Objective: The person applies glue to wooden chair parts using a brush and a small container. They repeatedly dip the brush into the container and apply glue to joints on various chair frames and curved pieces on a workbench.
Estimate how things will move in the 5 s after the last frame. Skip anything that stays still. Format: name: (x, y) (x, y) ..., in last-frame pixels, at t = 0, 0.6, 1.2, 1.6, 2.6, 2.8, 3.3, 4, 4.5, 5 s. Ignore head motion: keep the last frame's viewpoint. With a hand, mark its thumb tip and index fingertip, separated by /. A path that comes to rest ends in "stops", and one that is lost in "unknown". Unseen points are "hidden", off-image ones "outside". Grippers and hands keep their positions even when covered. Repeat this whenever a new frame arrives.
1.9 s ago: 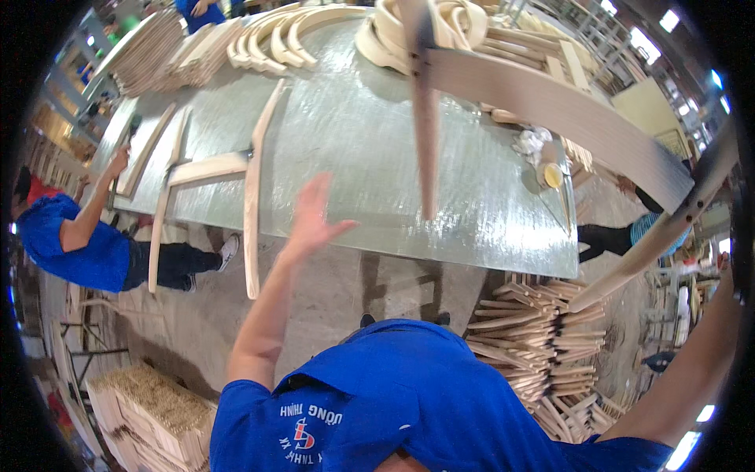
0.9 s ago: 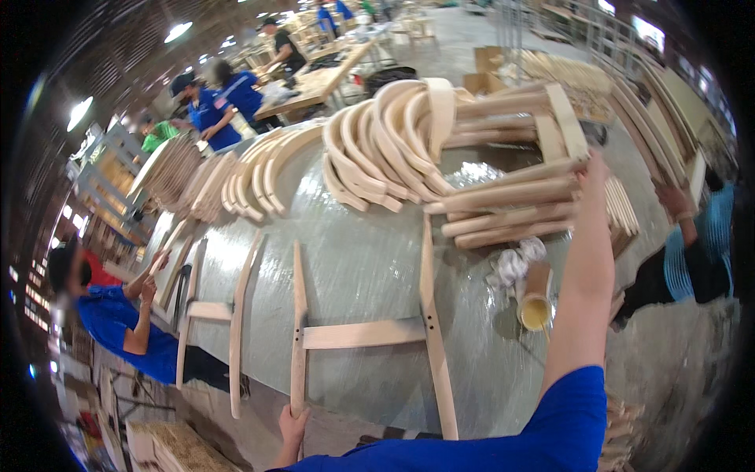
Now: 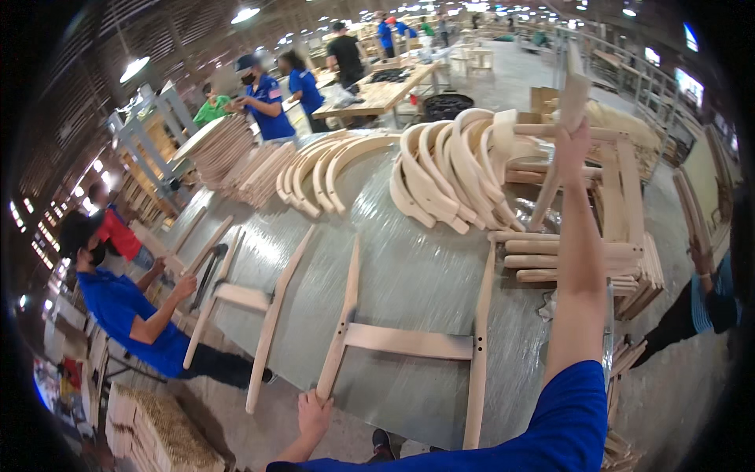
U-shaped wooden chair leg frame: (574, 88) (492, 192) (396, 292) (403, 298) stops
small glue cup with cardboard tab: (571, 347) (571, 347) (571, 347) (571, 347) (571, 347) (574, 352) (504, 378) (321, 365) (327, 328) (317, 348)
thin wooden glue brush: (578, 383) (578, 383) (578, 383) (578, 383) (620, 358) (613, 360) (556, 369) (360, 368) (352, 288) (319, 276)
left hand: (333, 401)/(316, 393) (293, 345)/(287, 324) (312, 360)/(311, 356) (313, 388)/(304, 367) (574, 306)/(569, 292) (570, 315)/(564, 308) (486, 351)/(491, 351) (313, 352)/(327, 348) (316, 325)/(328, 323) (305, 348)/(321, 345)

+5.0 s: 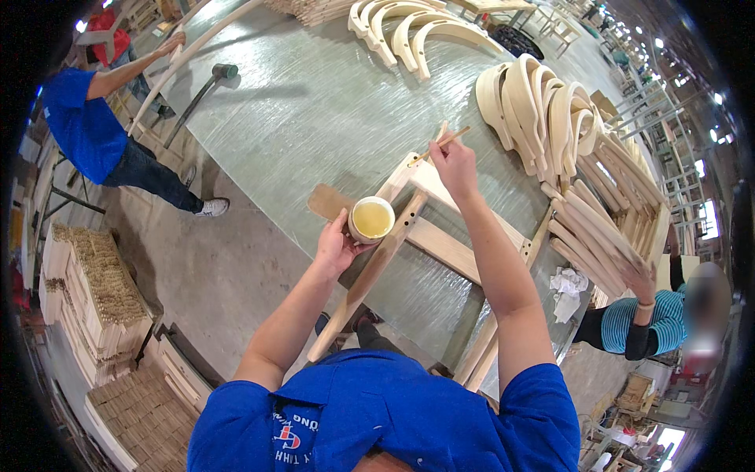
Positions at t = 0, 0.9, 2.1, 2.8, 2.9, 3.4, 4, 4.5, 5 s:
small glue cup with cardboard tab: (370, 219) (366, 225) (394, 224) (352, 237) (351, 239) (357, 244) (367, 240) (422, 263) (505, 267)
thin wooden glue brush: (440, 144) (435, 135) (455, 233) (445, 213) (442, 212) (437, 206) (454, 228) (494, 300) (569, 291)
left hand: (344, 210)/(360, 212) (339, 216)/(357, 217) (363, 208)/(377, 209) (323, 228)/(331, 225) (322, 229)/(331, 227) (329, 232)/(347, 232) (337, 226)/(345, 224) (393, 240)/(405, 236) (480, 244)/(482, 244)
right hand: (431, 142)/(439, 149) (424, 138)/(431, 140) (459, 222)/(456, 230) (433, 210)/(439, 213) (431, 210)/(437, 213) (426, 203)/(430, 205) (438, 220)/(443, 223) (497, 287)/(496, 284) (566, 281)/(561, 283)

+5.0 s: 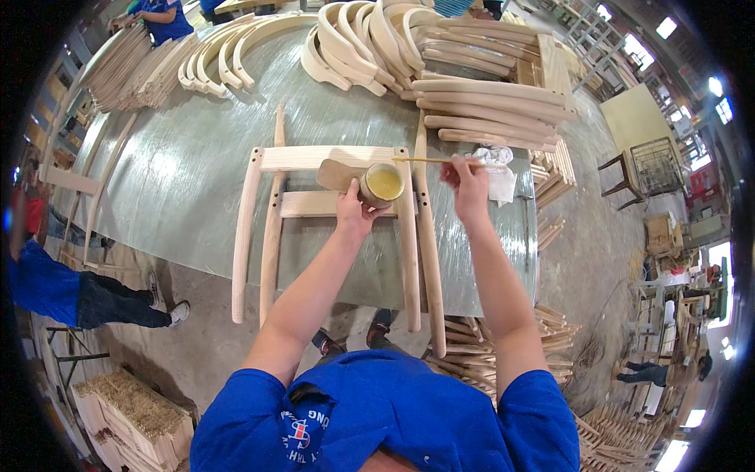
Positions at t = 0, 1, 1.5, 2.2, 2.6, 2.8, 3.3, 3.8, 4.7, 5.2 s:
small glue cup with cardboard tab: (382, 184) (363, 211) (367, 214) (371, 200) (386, 190) (399, 189) (416, 191) (375, 212) (367, 219) (373, 217)
thin wooden glue brush: (448, 162) (426, 129) (417, 126) (425, 134) (434, 155) (458, 173) (465, 189) (456, 180) (446, 174) (450, 184)
left hand: (351, 180)/(360, 180) (334, 213)/(346, 209) (338, 214)/(349, 211) (339, 198)/(348, 194) (352, 184)/(352, 177) (363, 183)/(370, 180) (382, 185)/(386, 183) (343, 211)/(354, 207) (336, 219)/(345, 215) (339, 216)/(349, 212)
right hand: (452, 156)/(449, 162) (420, 131)/(428, 132) (410, 131)/(416, 131) (416, 137)/(424, 139) (428, 154)/(433, 158) (460, 165)/(457, 173) (469, 181)/(466, 186) (449, 183)/(455, 184) (438, 177)/(445, 179) (444, 187)/(446, 183)

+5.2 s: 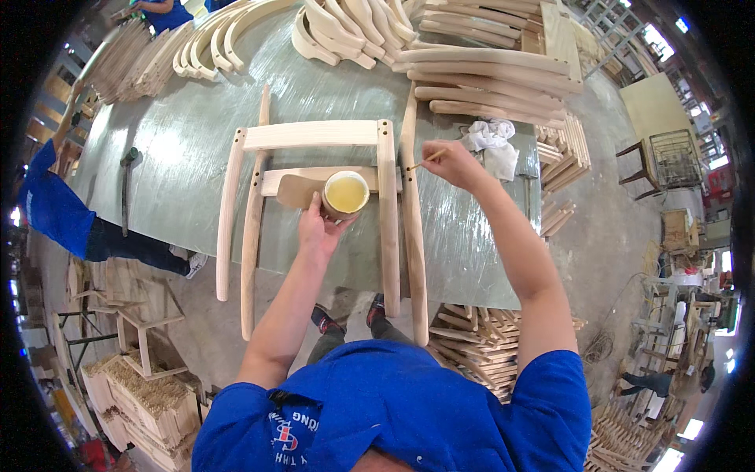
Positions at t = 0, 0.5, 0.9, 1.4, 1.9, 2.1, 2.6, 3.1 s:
H-shaped wooden chair back frame: (321, 177) (321, 177) (321, 177) (330, 180) (207, 159) (206, 161) stops
U-shaped wooden chair leg frame: (311, 133) (311, 133) (311, 133) (317, 132) (204, 122) stops
small glue cup with cardboard tab: (344, 195) (480, 189) (497, 189) stops
thin wooden glue brush: (429, 158) (512, 213) (509, 224) (509, 224) (509, 224) (509, 224) (506, 228) (527, 218)
left hand: (315, 195)/(327, 190) (459, 166)/(456, 172) (458, 158)/(444, 161) (255, 272)/(236, 259) (158, 229)/(150, 225) (165, 213)/(161, 208) (425, 279)/(425, 274) (459, 209)/(459, 209)
right hand: (423, 161)/(427, 157) (519, 221)/(513, 220) (510, 232)/(502, 227) (383, 272)/(401, 251) (240, 240)/(250, 224) (312, 240)/(316, 233) (502, 244)/(513, 235) (524, 241)/(525, 234)

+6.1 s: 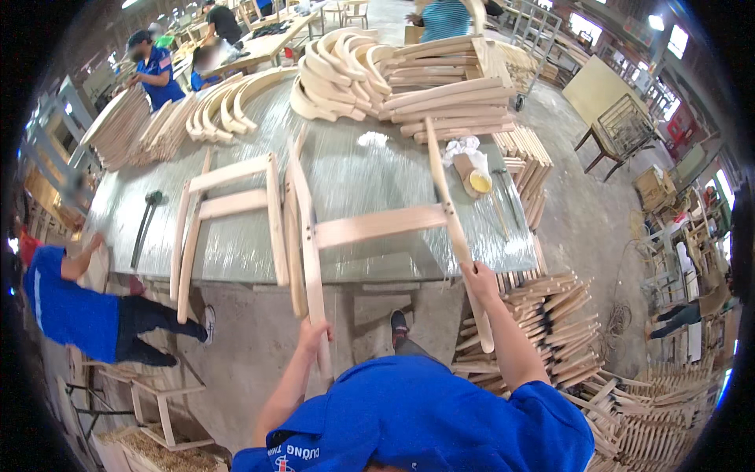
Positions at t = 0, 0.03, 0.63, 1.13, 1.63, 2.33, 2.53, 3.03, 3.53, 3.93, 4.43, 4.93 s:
small glue cup with cardboard tab: (478, 183) (478, 183) (478, 183) (478, 183) (478, 183) (478, 183) (478, 183) (478, 183) (476, 192) (467, 186) (357, 209) (313, 223)
thin wooden glue brush: (494, 210) (494, 210) (494, 210) (494, 210) (494, 210) (494, 210) (494, 210) (493, 213) (524, 187) (510, 167) (412, 190) (344, 185)
U-shaped wooden chair leg frame: (498, 65) (498, 65) (489, 66) (436, 19) (422, 11) (356, 189) (376, 203) (367, 195) stops
left hand: (329, 326)/(326, 324) (331, 320)/(329, 318) (296, 300)/(290, 312) (291, 275)/(280, 271) (230, 203)/(276, 185) (309, 288)/(303, 277) (320, 293)/(313, 286) (415, 201)/(413, 192) (464, 174)/(457, 178) (449, 169)/(445, 173) (330, 205)/(331, 204) (292, 230)/(292, 229)
right hand: (463, 263)/(467, 266) (465, 255)/(470, 255) (461, 94)/(453, 87) (476, 58)/(466, 46) (526, 79)/(517, 70) (447, 222)/(446, 204) (458, 232)/(456, 216) (502, 222)/(493, 218) (520, 185)/(519, 188) (506, 162)/(505, 169) (422, 184)/(421, 182) (356, 172)/(358, 181)

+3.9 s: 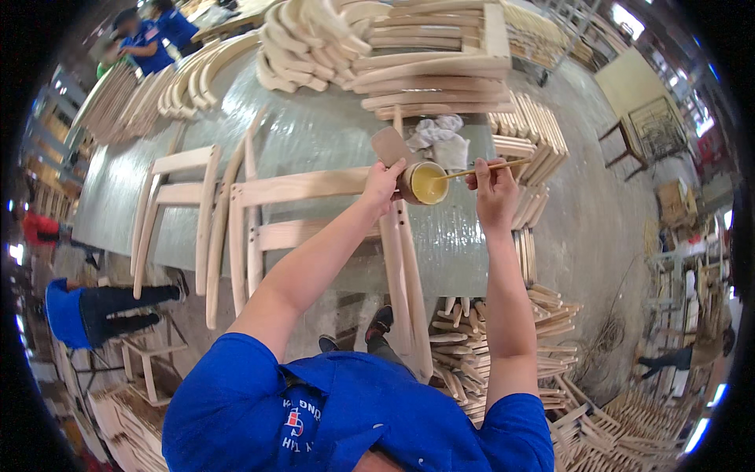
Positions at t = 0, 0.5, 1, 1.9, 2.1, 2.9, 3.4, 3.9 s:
small glue cup with cardboard tab: (426, 183) (268, 214) (240, 219) (237, 265) (239, 268) (226, 257) (219, 252) (232, 243)
thin wooden glue brush: (479, 170) (317, 201) (257, 184) (220, 170) (219, 171) (211, 184) (242, 222) (259, 215)
left hand: (403, 159)/(402, 162) (246, 206)/(251, 203) (224, 223)/(227, 221) (220, 266)/(225, 262) (222, 269)/(228, 265) (208, 260)/(213, 256) (202, 255)/(205, 250) (215, 247)/(218, 243)
right hand: (475, 161)/(475, 171) (332, 194)/(331, 190) (270, 169)/(274, 179) (217, 173)/(226, 170) (217, 172)/(226, 168) (210, 190)/(216, 185) (251, 210)/(253, 212) (271, 200)/(276, 208)

